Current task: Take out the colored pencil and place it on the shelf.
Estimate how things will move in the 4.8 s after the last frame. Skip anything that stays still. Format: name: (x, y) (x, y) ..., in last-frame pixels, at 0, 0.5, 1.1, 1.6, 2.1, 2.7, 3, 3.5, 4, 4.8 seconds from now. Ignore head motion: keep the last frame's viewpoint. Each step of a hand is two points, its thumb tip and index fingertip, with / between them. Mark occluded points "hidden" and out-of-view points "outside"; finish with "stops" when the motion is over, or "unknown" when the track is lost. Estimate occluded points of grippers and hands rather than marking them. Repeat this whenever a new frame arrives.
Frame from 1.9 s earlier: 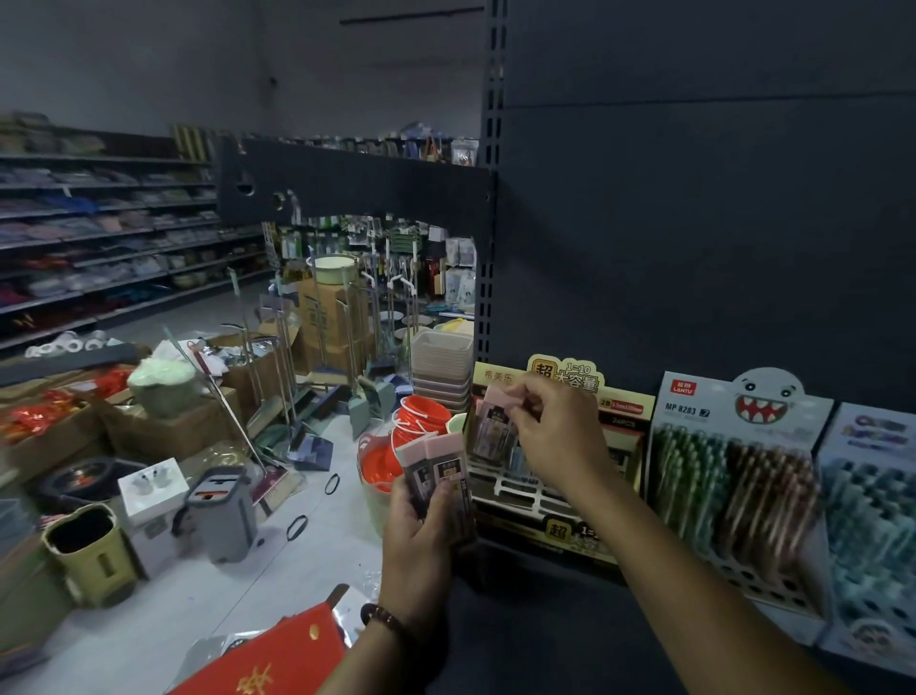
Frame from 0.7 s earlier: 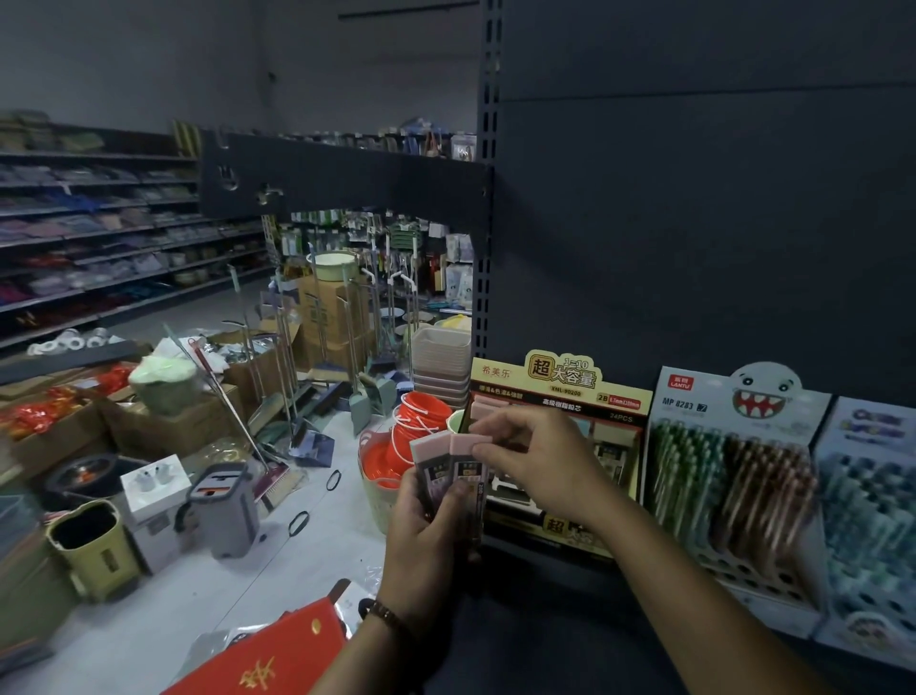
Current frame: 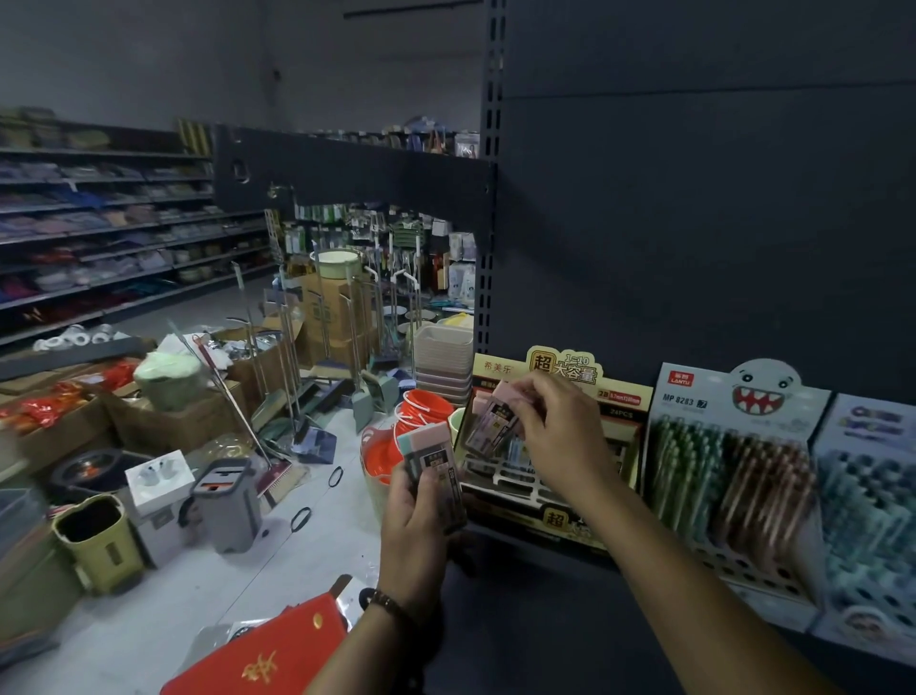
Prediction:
pink-capped pencil lead case: (495, 421) (487, 429) (482, 436) hidden hidden hidden hidden hidden hidden hidden
pink-capped pencil lead case: (437, 470) (441, 471) (452, 470) (485, 443) stops
teal-capped pencil lead case: (406, 451) (412, 451) (419, 451) (430, 466) (425, 471) (443, 473) (501, 464) (583, 428) (573, 438) (567, 448)
left hand: (431, 466)/(444, 456) (434, 466)/(443, 451) (442, 465)/(447, 451) (436, 463)/(440, 448) (425, 466)/(426, 452) (442, 477)/(438, 458) (495, 474)/(492, 454) (548, 529)/(560, 499) (548, 541)/(564, 507) (557, 548)/(565, 507)
right hand: (514, 398)/(508, 393) (497, 401)/(486, 388) (494, 395)/(488, 388) (501, 414)/(494, 391) (494, 415)/(485, 400) (493, 416)/(493, 387) (517, 442)/(513, 411) (596, 406)/(584, 381) (595, 430)/(574, 405) (656, 490)/(646, 486)

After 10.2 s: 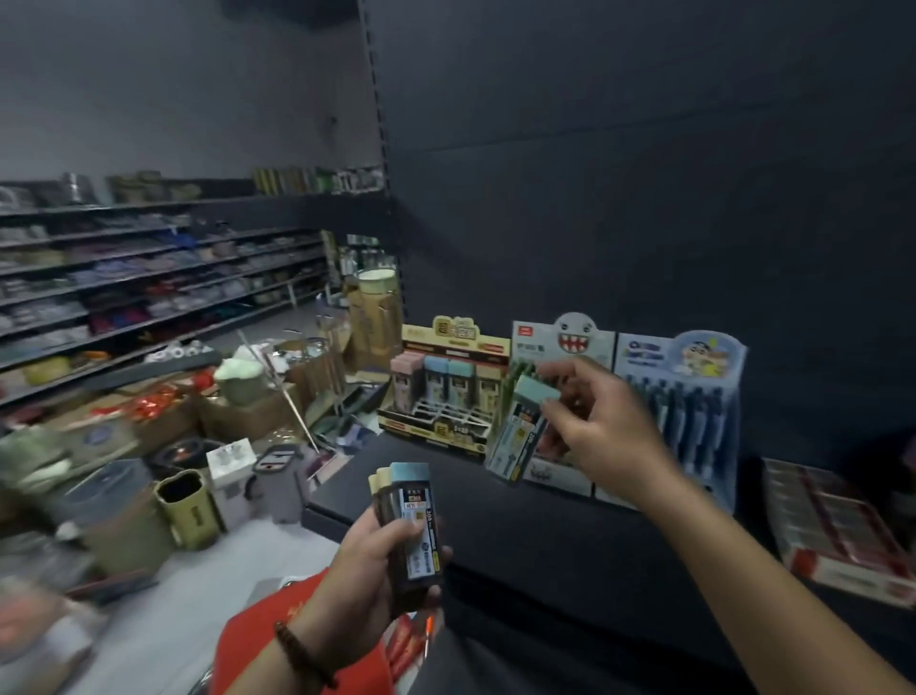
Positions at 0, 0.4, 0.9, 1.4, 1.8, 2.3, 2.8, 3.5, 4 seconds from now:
teal-capped pencil lead case: (521, 428) (457, 370) (445, 374) (448, 384) (438, 379) hidden hidden hidden hidden
teal-capped pencil lead case: (415, 522) (381, 422) (362, 370) (363, 369) (358, 359) (369, 335) (388, 342) (391, 351) hidden
yellow-capped pencil lead case: (389, 500) (376, 436) (386, 396) (388, 395) (385, 389) (391, 399) (392, 393) (391, 391) (400, 387)
yellow-capped pencil lead case: (458, 572) (371, 442) (386, 404) (387, 404) (385, 398) (385, 401) (387, 395) (385, 393) (396, 389)
left hand: (429, 533)/(433, 513) (407, 453)/(405, 439) (415, 407)/(412, 390) (412, 409)/(412, 391) (406, 403)/(412, 390) (403, 409)/(402, 389) (399, 401)/(399, 384) (399, 400)/(402, 382) (405, 399)/(412, 380)
right hand: (546, 399)/(536, 377) (474, 354)/(472, 352) (461, 358)/(457, 356) (464, 367)/(455, 363) (441, 356)/(436, 355) (442, 355)/(434, 345) (453, 360)/(450, 354) (446, 369)/(445, 362) (425, 356)/(426, 349)

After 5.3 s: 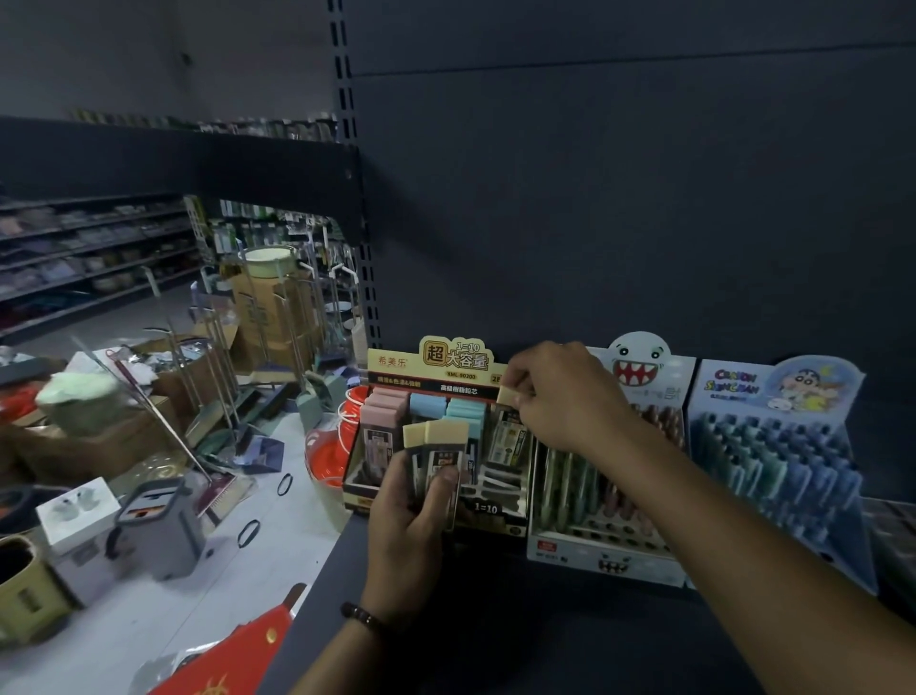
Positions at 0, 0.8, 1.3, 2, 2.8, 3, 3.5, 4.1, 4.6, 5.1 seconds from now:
yellow-capped pencil lead case: (447, 470) (446, 470) (454, 475) (509, 420) (510, 437) (503, 443) (504, 448) hidden hidden hidden
yellow-capped pencil lead case: (418, 461) (418, 462) (421, 460) (417, 465) (429, 464) (431, 464) (450, 465) (511, 434) (504, 446) (501, 461)
left hand: (446, 466)/(445, 443) (446, 467)/(445, 446) (442, 468)/(448, 447) (420, 461)/(429, 433) (429, 467)/(441, 442) (429, 467)/(436, 441) (445, 473)/(445, 439) (480, 509)/(474, 482) (488, 522)/(480, 493) (488, 521)/(483, 495)
right hand: (524, 395)/(504, 383) (520, 400)/(506, 386) (516, 380)/(506, 386) (529, 380)/(519, 373) (527, 402)/(511, 394) (515, 409)/(502, 399) (503, 386)/(491, 383) (523, 389)/(508, 377) (511, 409)/(498, 400) (508, 427)/(494, 422)

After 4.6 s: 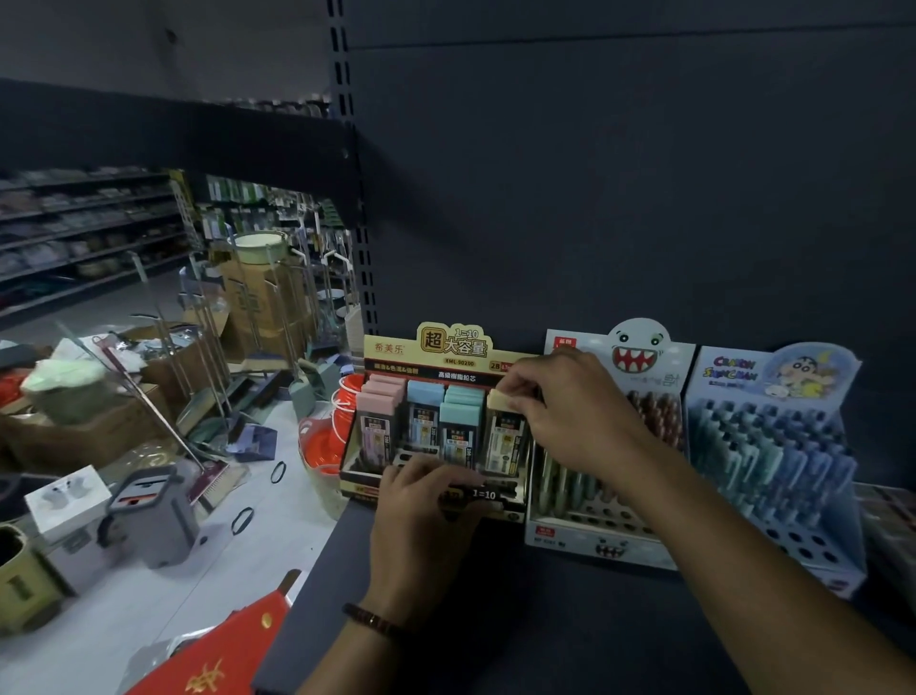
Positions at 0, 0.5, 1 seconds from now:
yellow-capped pencil lead case: (504, 433) (500, 448) (498, 450)
right hand: (510, 396)/(498, 388) (507, 414)/(494, 409) (527, 435)/(527, 424)

